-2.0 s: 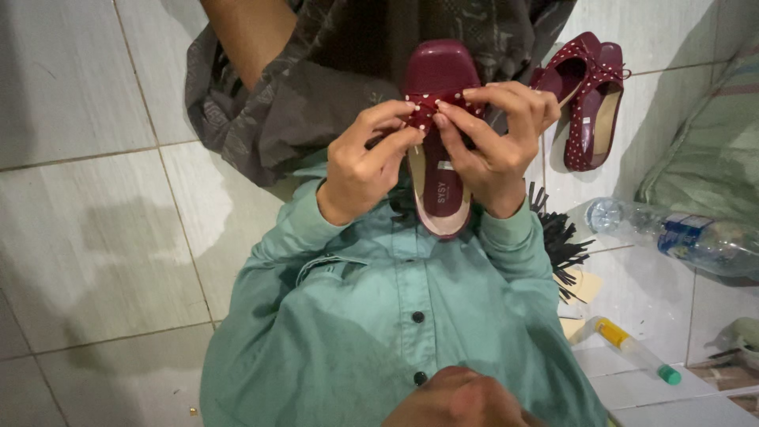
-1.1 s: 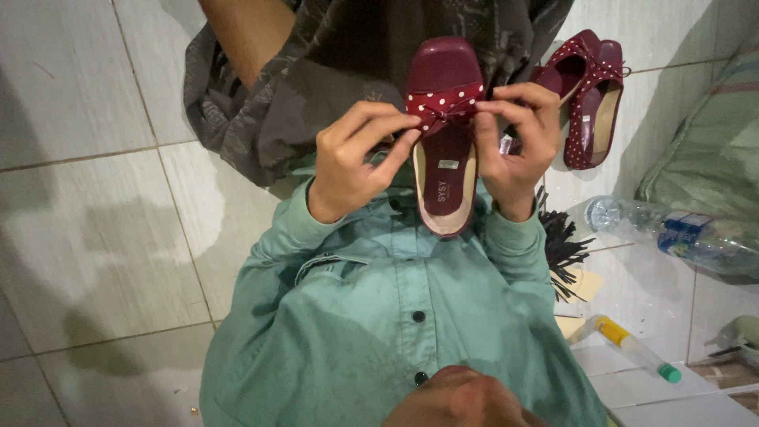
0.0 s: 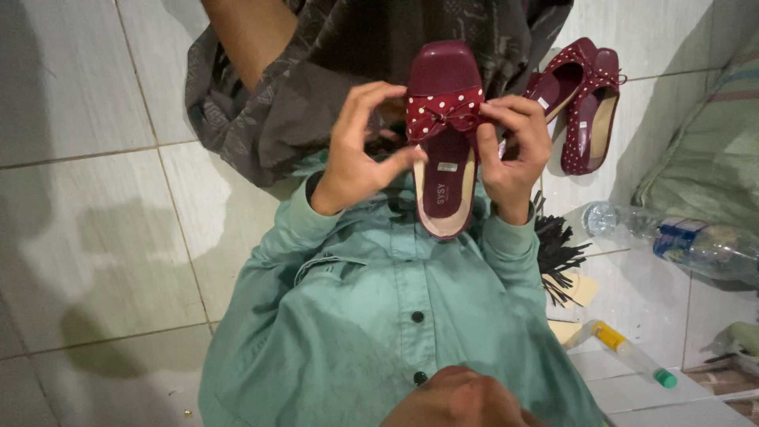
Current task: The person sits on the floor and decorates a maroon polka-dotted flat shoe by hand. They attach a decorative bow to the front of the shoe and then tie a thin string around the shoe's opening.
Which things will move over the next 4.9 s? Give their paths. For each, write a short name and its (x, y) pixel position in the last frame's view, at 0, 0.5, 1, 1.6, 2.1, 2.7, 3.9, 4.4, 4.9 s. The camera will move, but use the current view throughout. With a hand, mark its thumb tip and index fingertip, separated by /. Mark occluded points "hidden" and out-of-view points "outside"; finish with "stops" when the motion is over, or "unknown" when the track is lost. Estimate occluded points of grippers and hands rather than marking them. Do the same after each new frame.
left hand: (424, 154)/(399, 90) (440, 134)/(438, 65) (433, 130)/(439, 99) (443, 138)/(438, 85) (442, 147)/(436, 90) (447, 100)/(442, 87) (440, 128)/(437, 114) (433, 131)/(427, 120) (439, 153)/(411, 80)
right hand: (481, 123)/(487, 106) (455, 151)/(506, 96) (468, 136)/(492, 117) (473, 121)/(481, 118) (488, 120)/(504, 110) (487, 111)/(493, 111) (468, 124)/(483, 116) (476, 117)/(488, 113) (473, 133)/(511, 102)

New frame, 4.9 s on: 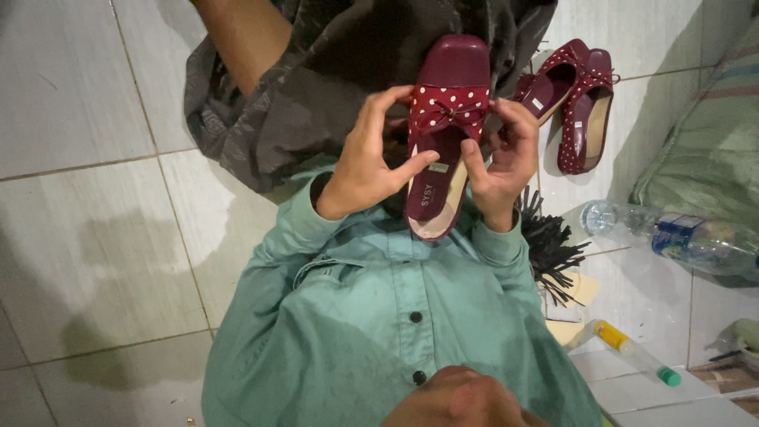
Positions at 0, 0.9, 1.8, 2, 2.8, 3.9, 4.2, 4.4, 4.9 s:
maroon polka-dot flat shoe with bow: (445, 136) (450, 133) (436, 111) (433, 111) (431, 127) (429, 132) (439, 128) stops
left hand: (434, 156)/(405, 84) (427, 137)/(424, 88) (394, 83)/(405, 33) (404, 71)/(403, 25) (458, 86)/(498, 62) (458, 77)/(465, 59) (415, 70)/(412, 51) (421, 120)/(418, 87) (422, 106)/(436, 70)
right hand: (468, 136)/(504, 104) (455, 165)/(495, 103) (444, 145)/(487, 87) (462, 130)/(499, 78) (455, 140)/(453, 102) (450, 141)/(447, 107) (477, 124)/(488, 97) (490, 95)/(492, 79) (476, 95)/(497, 63)

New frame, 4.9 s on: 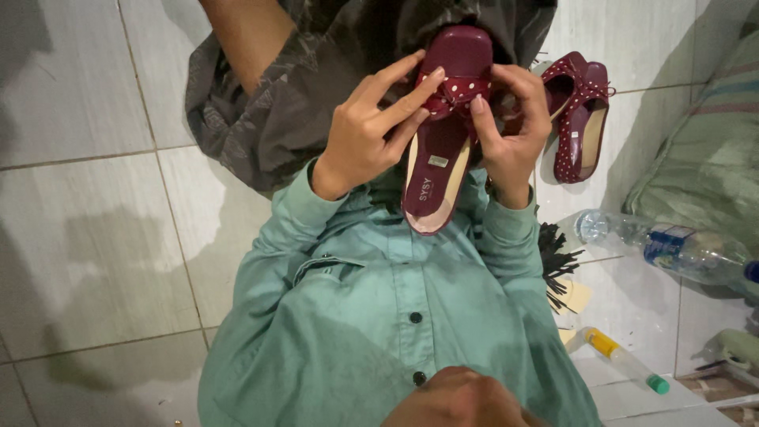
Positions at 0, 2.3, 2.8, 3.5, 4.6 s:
maroon polka-dot flat shoe with bow: (445, 128) hidden hidden (612, 166) (612, 166)
maroon polka-dot flat shoe: hidden hidden outside (453, 125) (503, 176)
left hand: (426, 109)/(441, 75) outside outside (413, 212)/(443, 171) (494, 215)/(522, 173)
right hand: (478, 100)/(498, 69) (483, 95)/(488, 96) (523, 68)/(523, 69) (631, 128)/(621, 108) (609, 177)/(637, 163)

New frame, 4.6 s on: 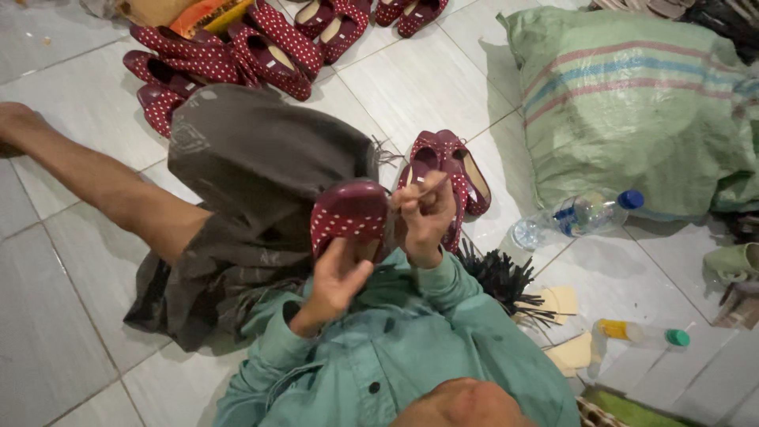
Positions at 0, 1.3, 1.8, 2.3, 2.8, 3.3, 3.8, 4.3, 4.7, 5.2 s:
maroon polka-dot flat shoe: (349, 231) (336, 200) (327, 200) (330, 198) (331, 197) (329, 192) stops
thin maroon string: (417, 196) (388, 235) (388, 227) (377, 228) (368, 238) (375, 209) (371, 205) (390, 197) (388, 187) (392, 187)
left hand: (360, 259)/(359, 223) (356, 225)/(356, 204) (353, 226)/(352, 203) (351, 221)/(352, 200) (342, 212)/(349, 195) (343, 204)/(352, 184) (334, 197)/(347, 180) (336, 198)/(353, 186) (337, 197)/(352, 182) (334, 198)/(345, 186)
right hand: (409, 197)/(422, 181) (363, 195)/(372, 196) (351, 188)/(362, 185) (344, 188)/(346, 190) (341, 193)/(334, 194) (338, 178)/(342, 173) (332, 175)/(339, 163) (335, 186)/(346, 175) (337, 173)/(346, 164) (329, 168)/(341, 162)

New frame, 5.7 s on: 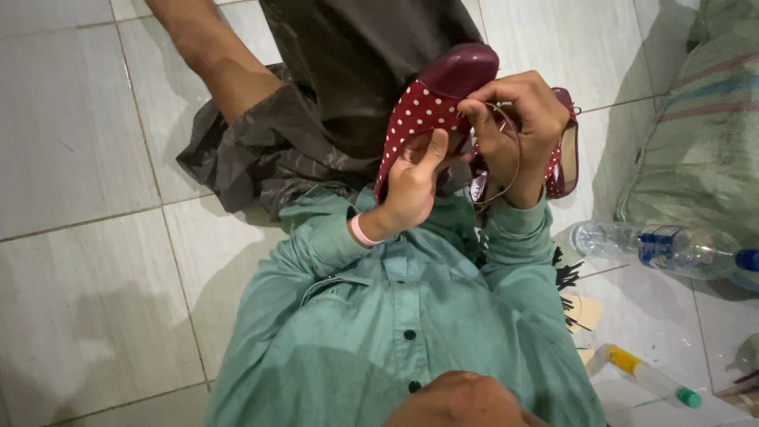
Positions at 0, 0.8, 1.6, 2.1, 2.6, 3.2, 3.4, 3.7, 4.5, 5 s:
maroon polka-dot flat shoe: (425, 123) (419, 122) (423, 118) (424, 126) (423, 139) (432, 139) (431, 138) (427, 146) (414, 185) (412, 185)
thin maroon string: (518, 148) (507, 145) (508, 144) (499, 160) (497, 164) (491, 141) (489, 144) (486, 156) (477, 120) (479, 122)
left hand: (438, 133)/(455, 125) (435, 129)/(445, 118) (438, 126)/(461, 111) (432, 160)/(453, 137) (435, 136)/(445, 117) (435, 123)/(438, 106) (433, 119)/(438, 98) (434, 118)/(438, 100) (428, 171)/(421, 144) (419, 178)/(424, 169)
right hand: (462, 100)/(479, 99) (450, 95)/(468, 90) (460, 89)/(478, 91) (440, 129)/(465, 101) (457, 106)/(467, 91) (458, 105)/(471, 92) (456, 110)/(468, 98) (456, 116)/(474, 82) (442, 132)/(453, 91) (437, 128)/(446, 90)

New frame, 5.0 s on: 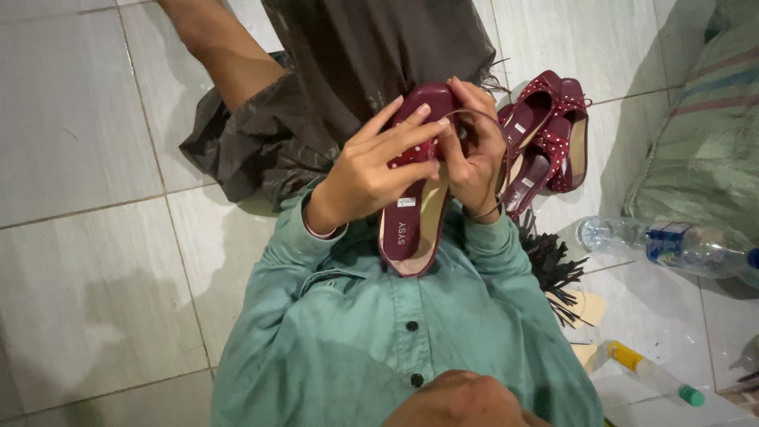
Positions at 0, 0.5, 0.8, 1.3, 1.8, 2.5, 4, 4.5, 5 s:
thin maroon string: (489, 117) (483, 89) (481, 73) (485, 125) (494, 196) (465, 172) (450, 185) (460, 192) (452, 164)
left hand: (426, 173)/(431, 165) (434, 176)/(442, 159) (440, 159)/(440, 144) (441, 141)/(437, 127) (444, 135)/(436, 126) (444, 131)/(435, 122) (440, 135)/(436, 126) (436, 139)/(433, 132) (438, 140)/(430, 134)
right hand: (445, 122)/(455, 83) (537, 120)/(509, 87) (517, 104)/(536, 68) (513, 124)/(504, 129) (552, 260)/(550, 250) (421, 188)/(419, 187) (428, 159)/(438, 146) (430, 159)/(446, 123) (474, 189)/(482, 183)

